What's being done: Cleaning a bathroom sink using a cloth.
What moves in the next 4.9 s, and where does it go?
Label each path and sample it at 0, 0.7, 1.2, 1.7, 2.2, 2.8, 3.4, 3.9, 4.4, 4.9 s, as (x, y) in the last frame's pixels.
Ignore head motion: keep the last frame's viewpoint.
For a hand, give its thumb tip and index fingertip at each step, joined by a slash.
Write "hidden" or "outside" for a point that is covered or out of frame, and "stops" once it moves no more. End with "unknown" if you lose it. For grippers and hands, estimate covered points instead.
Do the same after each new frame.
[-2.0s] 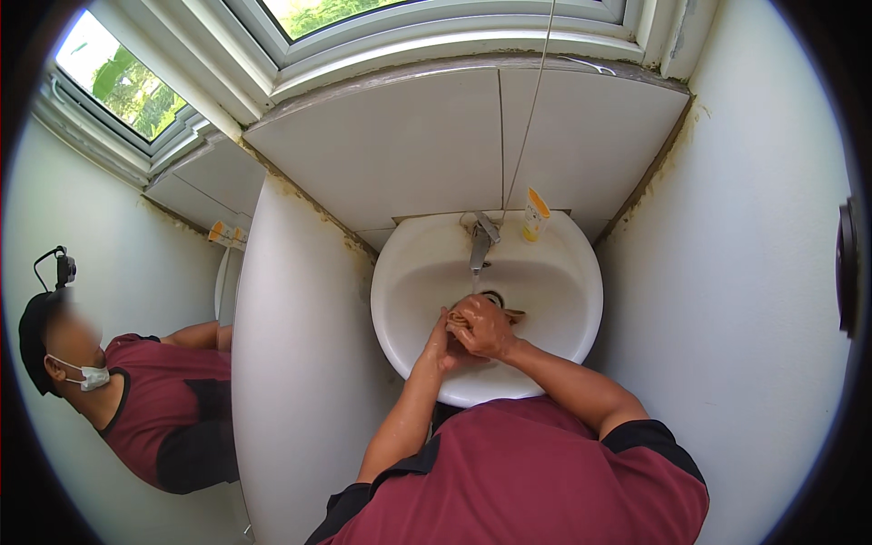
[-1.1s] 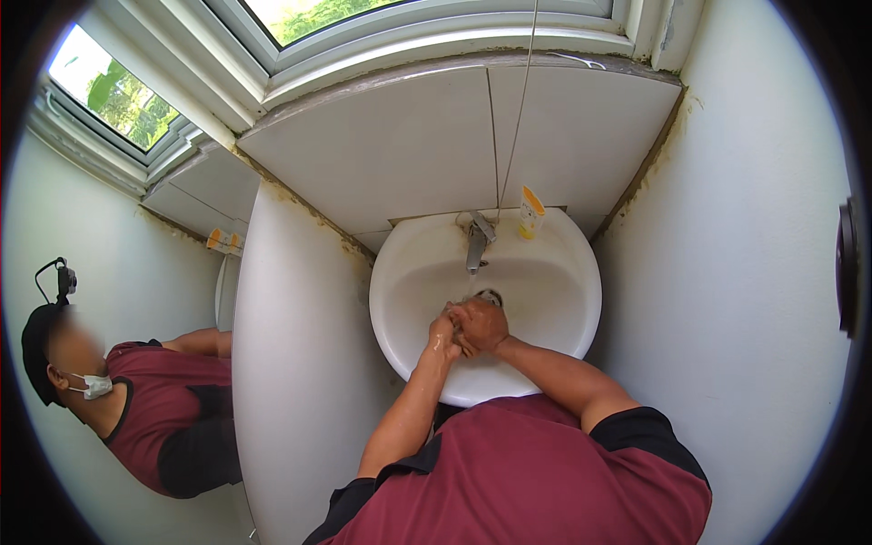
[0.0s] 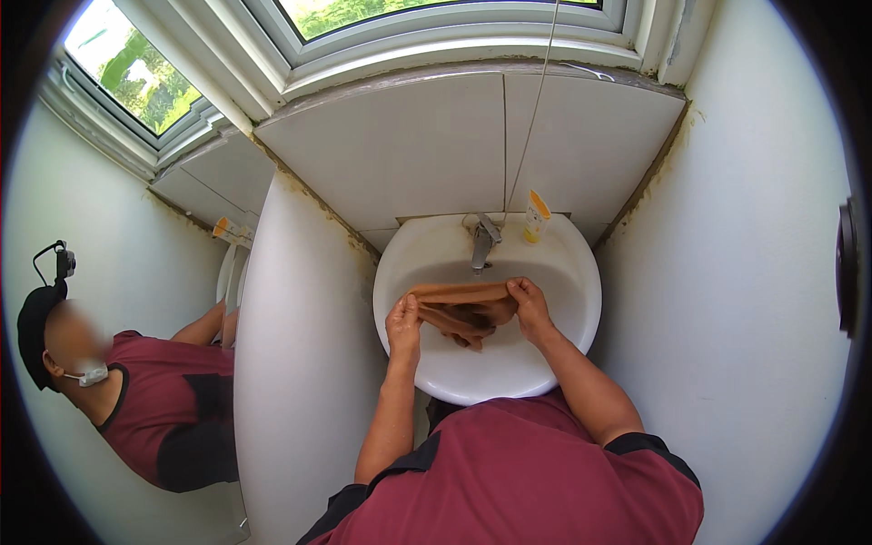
brown cloth: (463, 309) (463, 321) (485, 318) (470, 318) (458, 333) (478, 323) (444, 309) (459, 318) (511, 335) (535, 322)
left hand: (410, 296)/(420, 290) (455, 310)/(451, 292) (453, 317)/(448, 312) (449, 295)/(441, 285) (444, 313)/(461, 321) (449, 293)/(464, 293) (412, 301)/(414, 302) (456, 312)/(469, 308) (512, 305)/(517, 315) (549, 349)/(539, 349)
right hand: (509, 282)/(505, 286) (469, 312)/(474, 305) (506, 302)/(515, 290) (493, 310)/(497, 303) (457, 313)/(468, 317) (486, 303)/(496, 312) (470, 312)/(474, 302) (444, 337)/(448, 329) (519, 293)/(509, 300) (528, 277)/(535, 292)

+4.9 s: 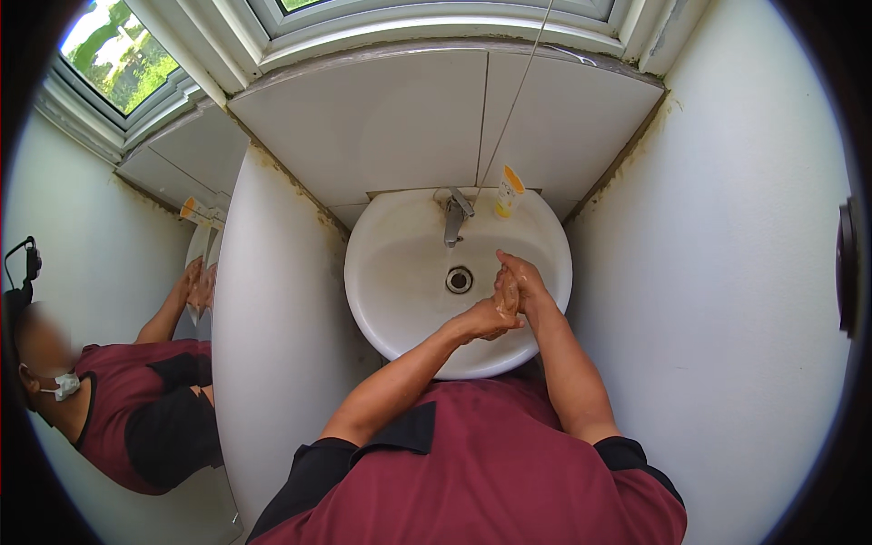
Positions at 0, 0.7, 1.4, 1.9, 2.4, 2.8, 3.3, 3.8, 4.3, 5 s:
brown cloth: (507, 296) (470, 302) (441, 313) (452, 287) (460, 300) (442, 293) (426, 296) (431, 294) (429, 291) (439, 294)
left hand: (522, 322)/(511, 322) (472, 319)/(461, 309) (429, 288)/(433, 290) (430, 260)/(435, 260) (452, 262)/(463, 270) (428, 276)/(432, 273) (425, 266)/(424, 258) (438, 302)/(434, 285) (395, 262)/(394, 260) (448, 290)/(452, 283)
right hand: (499, 252)/(506, 266) (473, 268)/(480, 277) (421, 270)/(423, 270) (470, 266)/(468, 260) (450, 257)/(461, 263) (451, 299)/(456, 289) (451, 290)/(451, 277) (443, 279)/(448, 275) (454, 307)/(468, 287) (405, 324)/(402, 314)

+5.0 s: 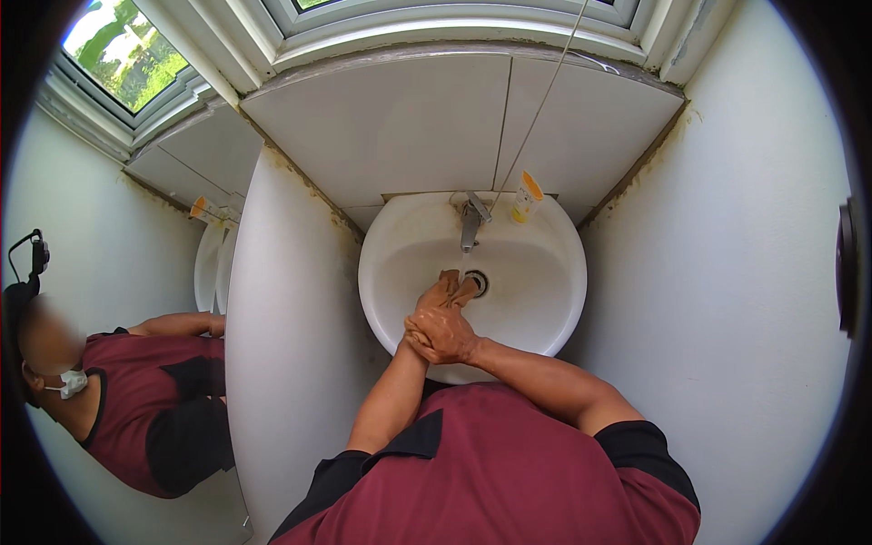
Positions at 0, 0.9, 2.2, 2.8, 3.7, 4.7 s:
brown cloth: (454, 298) (448, 301) (475, 309) (517, 306) (440, 287) (436, 297)
left hand: (462, 294)/(466, 287) (434, 281)/(441, 283) (466, 281)/(477, 290) (529, 325)/(520, 321) (428, 289)/(429, 293) (414, 273)/(420, 266)
right hand: (419, 329)/(417, 318) (466, 281)/(472, 278) (477, 271)/(473, 273) (507, 273)/(511, 284) (461, 292)/(465, 278) (469, 309)/(465, 285)

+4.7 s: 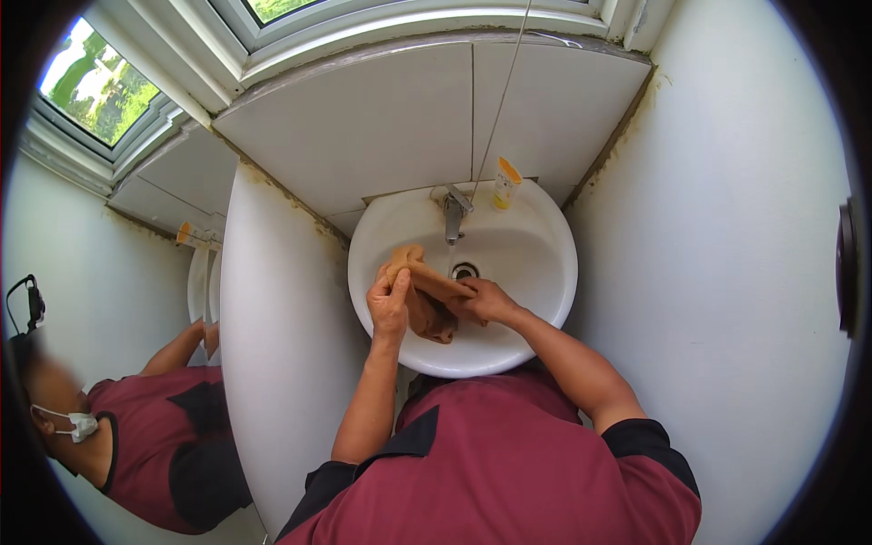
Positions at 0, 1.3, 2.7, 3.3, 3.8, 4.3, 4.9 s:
brown cloth: (428, 293) (456, 298) (420, 298) (453, 281) (437, 301) (444, 306) (440, 289)
left hand: (403, 272)/(407, 264) (440, 264)/(441, 263) (384, 269)/(391, 252) (379, 281)/(379, 282) (418, 291)/(441, 287) (429, 293)/(435, 299) (406, 267)/(416, 260)
right hand: (462, 301)/(455, 278) (476, 253)/(483, 260) (449, 304)/(435, 294) (477, 262)/(472, 258) (419, 348)/(427, 334) (420, 321)/(432, 312) (462, 294)/(457, 293)

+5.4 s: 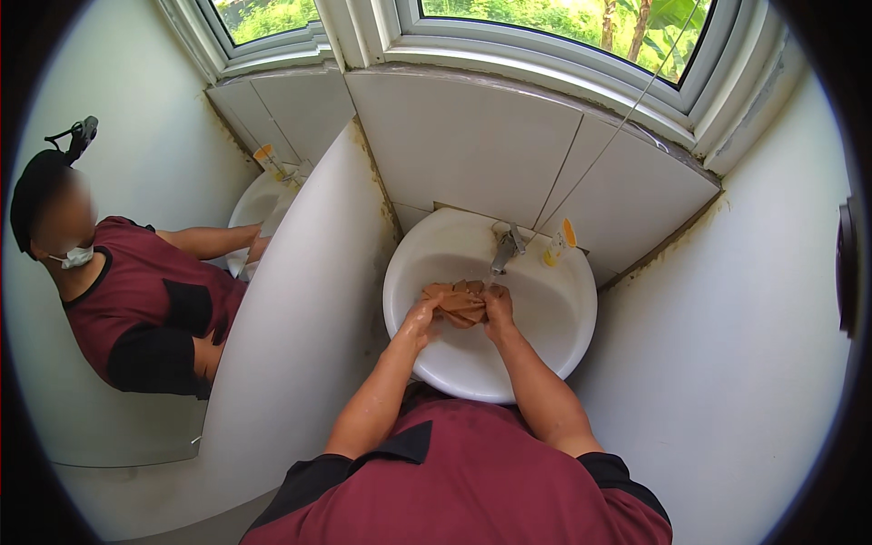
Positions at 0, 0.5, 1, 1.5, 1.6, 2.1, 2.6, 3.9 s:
brown cloth: (459, 302) (467, 321) (464, 317) (481, 323) (480, 326) (485, 325) (485, 328) (487, 319)
left hand: (440, 289)/(443, 297) (468, 298)/(485, 305) (470, 302)/(477, 306) (483, 298)/(493, 306) (484, 298)/(493, 308) (499, 328)/(499, 339) (494, 345)/(488, 345) (494, 303)/(486, 286)
right hand: (478, 289)/(480, 280) (428, 343)/(422, 335) (447, 318)/(448, 315) (501, 299)/(497, 296) (493, 301)/(484, 297) (484, 291)/(479, 291) (481, 299)/(484, 302) (496, 305)/(493, 294)

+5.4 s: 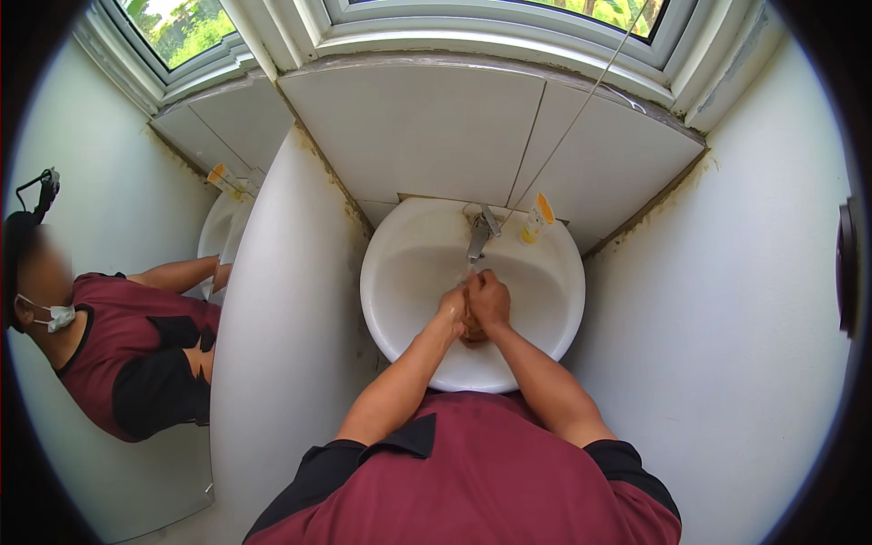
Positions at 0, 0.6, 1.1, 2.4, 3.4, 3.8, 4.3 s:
brown cloth: (471, 324) (468, 323) (461, 298) (444, 296) (454, 312) (462, 297) (475, 306)
left hand: (466, 278)/(478, 284) (468, 294)/(461, 309) (444, 291)/(450, 288) (427, 287)/(427, 296) (446, 287)/(463, 289) (419, 287)/(420, 296) (484, 323)/(484, 290)
right hand: (468, 274)/(476, 281) (468, 268)/(474, 275) (458, 298)/(478, 259) (468, 278)/(475, 283) (449, 282)/(460, 285) (500, 278)/(508, 281) (471, 324)/(463, 308)

